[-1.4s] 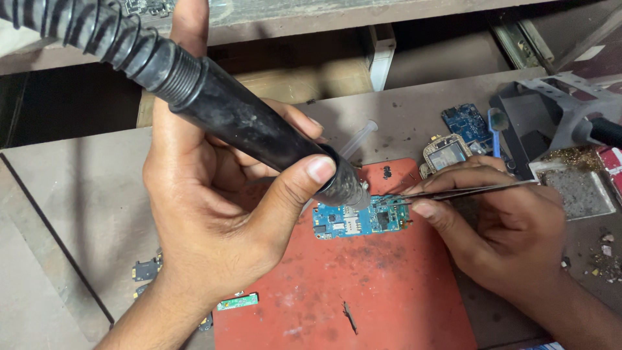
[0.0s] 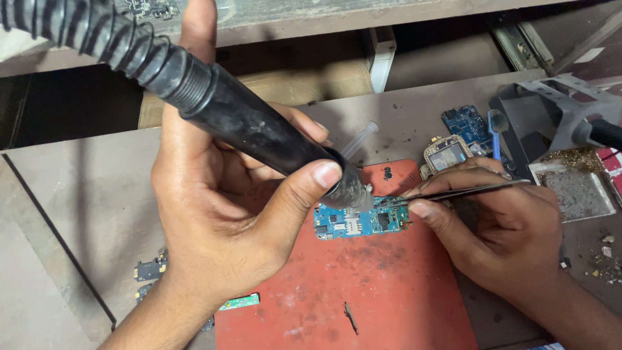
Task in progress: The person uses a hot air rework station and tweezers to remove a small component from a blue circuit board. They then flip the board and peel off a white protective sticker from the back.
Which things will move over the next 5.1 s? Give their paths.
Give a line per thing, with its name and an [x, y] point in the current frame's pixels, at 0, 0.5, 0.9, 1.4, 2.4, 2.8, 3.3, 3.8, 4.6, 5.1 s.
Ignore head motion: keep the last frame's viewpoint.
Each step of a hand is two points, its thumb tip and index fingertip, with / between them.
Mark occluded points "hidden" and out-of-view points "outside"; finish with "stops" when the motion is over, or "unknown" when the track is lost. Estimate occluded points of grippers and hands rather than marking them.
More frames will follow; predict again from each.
left hand: [329, 160]/[211, 26] [330, 160]/[221, 28] [328, 159]/[211, 26] [327, 160]/[206, 27] [329, 157]/[205, 23] [329, 158]/[216, 24] [328, 155]/[213, 22] [326, 159]/[208, 26] [328, 156]/[200, 19] [328, 156]/[201, 20]

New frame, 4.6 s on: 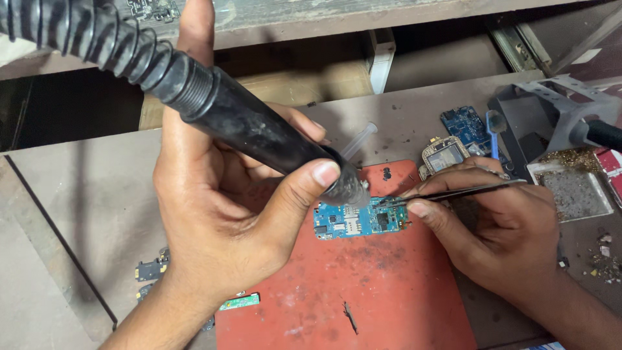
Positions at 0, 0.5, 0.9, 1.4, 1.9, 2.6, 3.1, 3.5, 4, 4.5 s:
black hot air gun: [254, 130] [255, 131] [259, 132] [233, 126] [181, 125] [229, 138] [256, 137] stops
metal tweezers: [453, 193] [453, 194] [452, 194] [453, 194] [464, 192] [471, 177] [468, 176] stops
left hand: [328, 158]/[201, 22] [327, 158]/[202, 23] [331, 160]/[214, 26] [313, 146]/[168, 17] [278, 124]/[85, 12] [309, 147]/[169, 43] [332, 160]/[204, 39] [330, 160]/[201, 38] [328, 161]/[199, 40] [330, 162]/[196, 34]
right hand: [416, 203]/[424, 187] [416, 204]/[424, 189] [417, 202]/[425, 188] [416, 204]/[423, 188] [424, 199]/[433, 184] [441, 197]/[452, 160] [437, 198]/[446, 164] [435, 199]/[443, 171] stops

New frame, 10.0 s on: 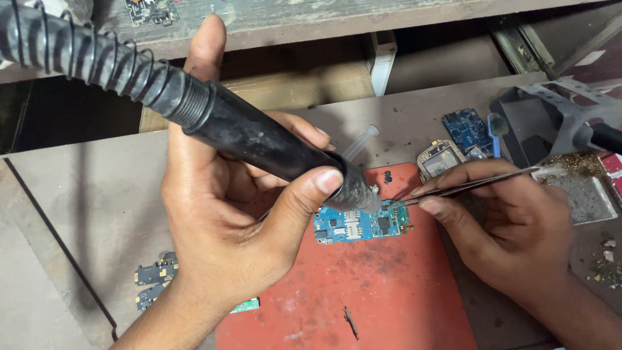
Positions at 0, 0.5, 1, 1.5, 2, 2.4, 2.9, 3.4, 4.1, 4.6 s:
left hand: [330, 165]/[200, 36] [331, 168]/[202, 38] [333, 168]/[209, 40] [333, 169]/[207, 42] [335, 172]/[211, 43] [330, 168]/[201, 44] [329, 168]/[194, 40] [328, 168]/[204, 41] [327, 167]/[198, 40] [329, 165]/[200, 38]

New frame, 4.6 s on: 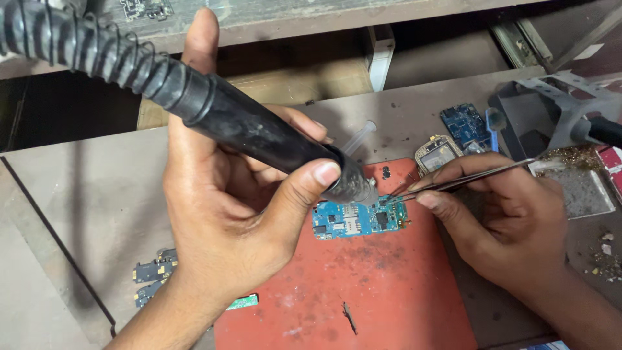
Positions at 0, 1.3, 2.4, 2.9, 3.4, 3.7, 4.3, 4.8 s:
black hot air gun: [254, 132] [243, 131] [234, 130] [238, 134] [242, 135] [249, 136] [242, 132] [190, 125]
left hand: [326, 161]/[194, 32] [324, 156]/[200, 47] [323, 156]/[194, 47] [323, 158]/[201, 44] [323, 158]/[203, 44] [326, 155]/[216, 42] [321, 152]/[192, 34] [288, 127]/[104, 32]

